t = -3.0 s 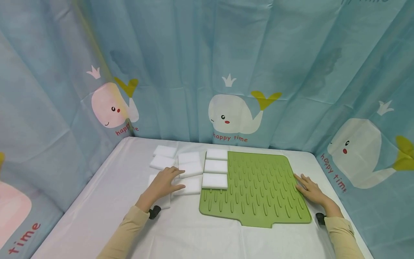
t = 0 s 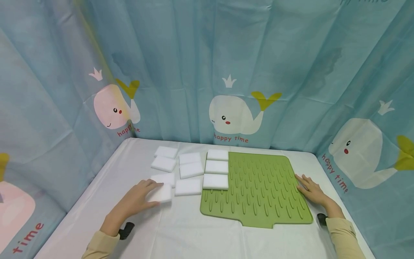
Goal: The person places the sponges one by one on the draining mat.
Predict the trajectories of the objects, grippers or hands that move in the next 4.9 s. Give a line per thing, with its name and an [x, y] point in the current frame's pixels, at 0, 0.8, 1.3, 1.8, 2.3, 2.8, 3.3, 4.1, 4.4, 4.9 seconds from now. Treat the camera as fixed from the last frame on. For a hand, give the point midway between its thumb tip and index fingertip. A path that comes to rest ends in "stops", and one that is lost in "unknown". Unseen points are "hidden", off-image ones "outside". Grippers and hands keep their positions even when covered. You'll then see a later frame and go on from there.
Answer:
white rectangular sponge: [159, 194] [178, 192] [191, 195] [202, 197] [211, 199] stops
left hand: [156, 196] [175, 194] [188, 197] [199, 199] [210, 201] [215, 203] [215, 203] [210, 197] [202, 191] [192, 180]

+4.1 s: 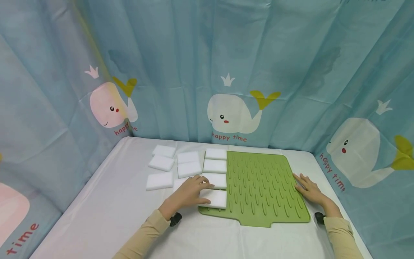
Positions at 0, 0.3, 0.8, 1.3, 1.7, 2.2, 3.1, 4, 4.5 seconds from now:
left hand: [208, 196] [201, 190] [190, 180] [180, 172] [173, 165] [166, 157] [156, 152] [155, 147] [152, 147]

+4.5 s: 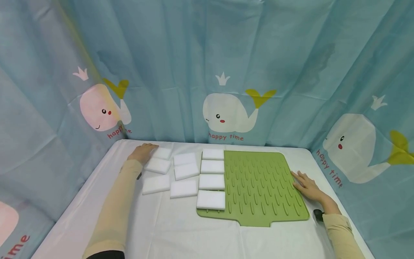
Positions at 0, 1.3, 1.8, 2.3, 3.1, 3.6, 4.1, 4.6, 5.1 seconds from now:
white rectangular sponge: [161, 153] [171, 144] [179, 145] [187, 146] [198, 148] [209, 149] [221, 151] [229, 152] [233, 152]
left hand: [147, 150] [159, 145] [166, 146] [175, 147] [187, 149] [197, 150] [209, 151] [217, 153] [221, 153]

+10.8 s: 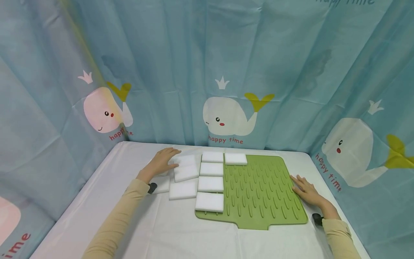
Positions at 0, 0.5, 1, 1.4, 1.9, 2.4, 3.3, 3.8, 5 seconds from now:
white rectangular sponge: [158, 167] [158, 167] [158, 167] [159, 168] [160, 165] [163, 160] [181, 159] [190, 161] [210, 162]
left hand: [175, 159] [163, 165] [155, 167] [152, 168] [151, 165] [156, 161] [174, 160] [183, 163] [205, 163]

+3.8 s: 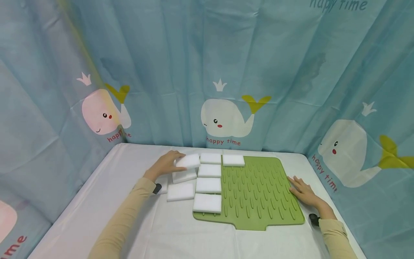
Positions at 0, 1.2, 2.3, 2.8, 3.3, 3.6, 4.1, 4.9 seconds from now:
white rectangular sponge: [188, 161] [208, 163] [229, 164] [235, 167] [235, 170] stops
left hand: [181, 164] [203, 164] [224, 166] [230, 168] stops

